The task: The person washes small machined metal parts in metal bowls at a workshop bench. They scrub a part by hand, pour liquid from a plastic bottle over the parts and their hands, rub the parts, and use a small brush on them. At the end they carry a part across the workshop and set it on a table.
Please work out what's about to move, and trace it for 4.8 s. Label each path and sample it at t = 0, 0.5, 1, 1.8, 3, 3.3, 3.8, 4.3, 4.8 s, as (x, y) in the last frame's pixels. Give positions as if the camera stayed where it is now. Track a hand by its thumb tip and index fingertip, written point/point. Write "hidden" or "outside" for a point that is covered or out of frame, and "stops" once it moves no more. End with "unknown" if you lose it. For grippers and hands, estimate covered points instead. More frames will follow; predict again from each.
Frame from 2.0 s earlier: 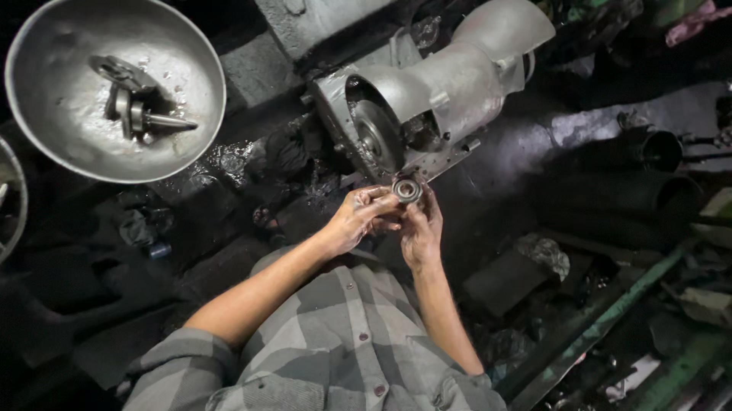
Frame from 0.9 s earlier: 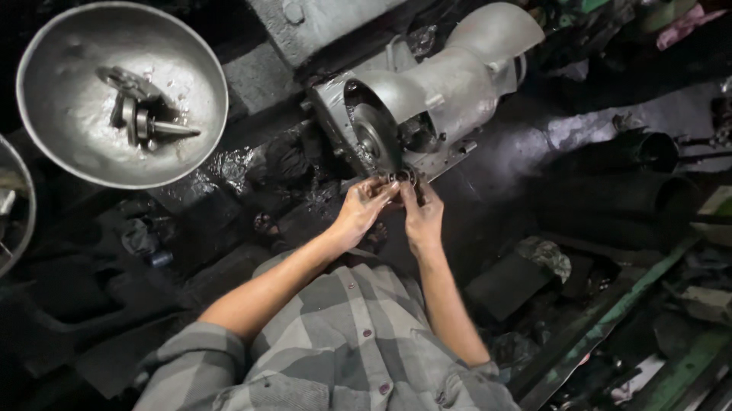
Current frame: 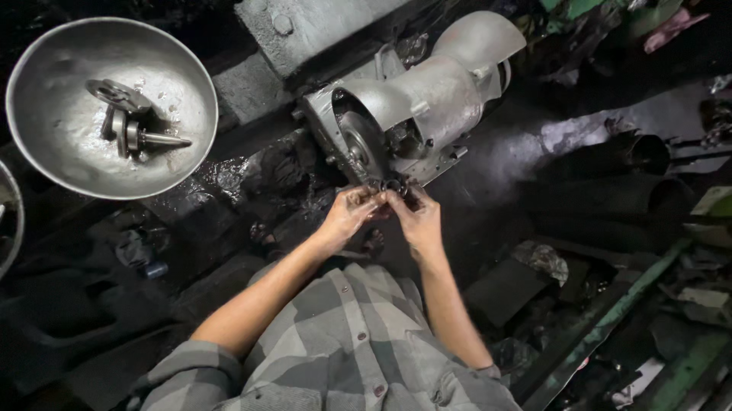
small steel ball bearing: (392, 187) (365, 182) (388, 180) (386, 189) (367, 175) (366, 191) (368, 175) (360, 189) (360, 177)
left hand: (380, 196)/(387, 196) (361, 193)/(366, 198) (375, 183)/(382, 183) (375, 198)/(381, 196) (361, 185)/(366, 182) (357, 204)/(363, 199) (367, 179)/(374, 185) (359, 196)/(355, 191) (361, 179)/(353, 181)
right hand: (391, 194)/(391, 186) (371, 190)/(370, 189) (396, 183)/(399, 173) (386, 202)/(387, 191) (373, 183)/(372, 174) (371, 201)/(368, 186) (377, 182)/(377, 178) (371, 198)/(367, 191) (369, 188)/(364, 185)

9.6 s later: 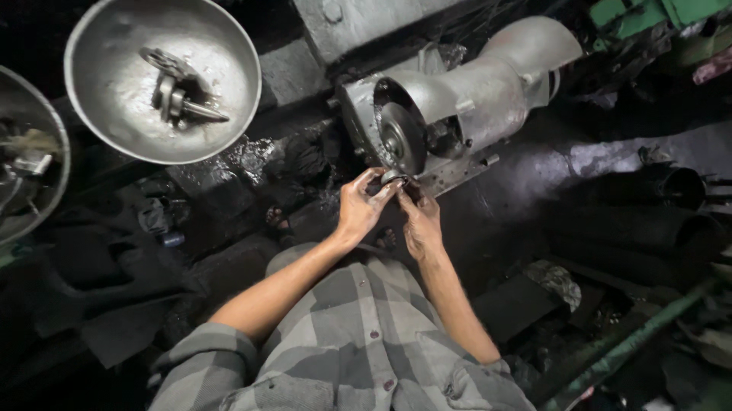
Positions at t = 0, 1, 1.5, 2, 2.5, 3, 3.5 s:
small steel ball bearing: (391, 177) (390, 179) (393, 180) (318, 150) (223, 157) hidden hidden
left hand: (396, 184)/(390, 174) (389, 186)/(386, 173) (394, 188)/(389, 176) (313, 162)/(313, 142) (238, 160)/(231, 140) (416, 290)/(420, 278) (495, 254)/(495, 243)
right hand: (399, 191)/(400, 179) (396, 185)/(395, 177) (396, 191)/(398, 178) (375, 198)/(369, 189) (343, 220)/(336, 215) (435, 255)/(427, 248) (548, 233)/(537, 226)

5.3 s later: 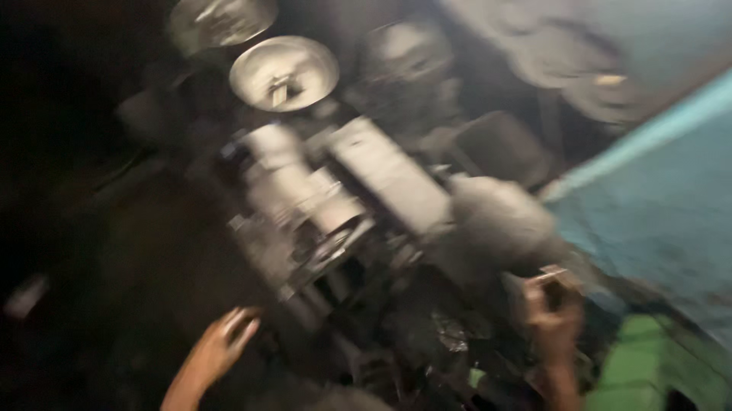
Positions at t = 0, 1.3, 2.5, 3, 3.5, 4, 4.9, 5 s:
small plastic bottle: (206, 10) (206, 10) outside (215, 10) (211, 3) (205, 1) (219, 0) (236, 14)
left hand: (251, 323)/(250, 312) (130, 155)/(139, 151) (144, 9)/(160, 10) (207, 27)/(225, 7) (205, 29)/(230, 22) (198, 19)/(222, 13) (209, 16)/(231, 7) (228, 31)/(251, 20)
right hand: (536, 288)/(546, 280) (222, 143)/(228, 137) (187, 7)/outside (233, 19)/(239, 31) (221, 5)/(227, 6) outside (262, 39)/(263, 46) (282, 58)/(275, 64)

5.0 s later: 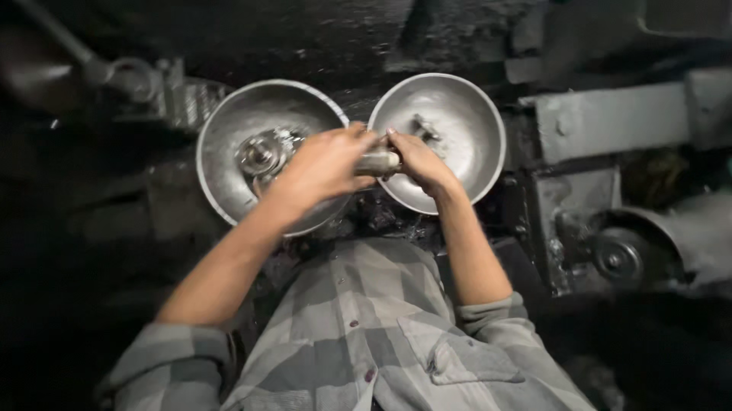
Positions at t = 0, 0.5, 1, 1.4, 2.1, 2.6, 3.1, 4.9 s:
small plastic bottle: (372, 163) (381, 144) (392, 122) (313, 124) (311, 188) (300, 194) (300, 194) (282, 191)
metal funnel: (41, 71) (41, 71) (41, 71) (41, 71) (41, 71) (41, 71) (15, 48) (297, 134)
left hand: (366, 186)/(369, 144) (439, 126)/(459, 116) (394, 149)/(391, 93) (313, 153)/(287, 110) (327, 202)/(299, 180) (151, 146)/(134, 147) (75, 54)/(52, 58) (302, 203)/(280, 190)
right hand: (393, 131)/(377, 143) (425, 145)/(418, 133) (451, 135)/(445, 129) (450, 142)/(451, 128) (430, 70)/(430, 52) (471, 53)/(470, 49) (505, 125)/(508, 119) outside

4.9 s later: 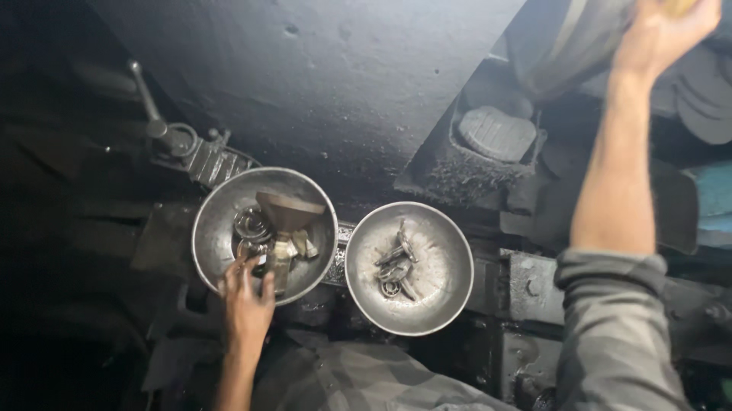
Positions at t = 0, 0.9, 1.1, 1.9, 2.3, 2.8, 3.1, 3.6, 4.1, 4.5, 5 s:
small plastic bottle: (256, 259) (265, 274) (265, 274) (265, 274) (265, 274) (265, 274) (265, 274) (265, 274) (265, 274) (283, 250) hidden
metal funnel: (286, 213) (286, 213) (286, 213) (286, 213) (286, 213) (286, 213) (286, 213) (286, 213) (286, 213) (286, 213) (316, 235)
large plastic oil jug: (578, 43) (449, 269) (443, 269) (453, 252) (462, 251) (458, 264) (456, 257) (468, 252) (498, 259) (499, 269) (451, 272)
round oil jug cap: hidden hidden hidden hidden hidden hidden hidden (316, 156) (178, 240) stops
left hand: (271, 275)/(256, 258) (399, 270)/(437, 248) (383, 254)/(404, 221) (330, 237)/(349, 200) (390, 243)/(377, 195) (376, 250)/(377, 207) (369, 223)/(369, 189) (328, 184)/(311, 110) (181, 234)/(170, 223) (303, 238)/(289, 230) (319, 265)/(312, 243)
right hand: outside (500, 277)/(531, 267) (496, 285)/(538, 248) (509, 254)/(540, 226) (521, 258)/(551, 233) (520, 271)/(546, 239) (518, 273)/(543, 240) (513, 261)/(534, 225) (533, 278)/(555, 237) (543, 295)/(563, 246) (502, 264)/(462, 209)

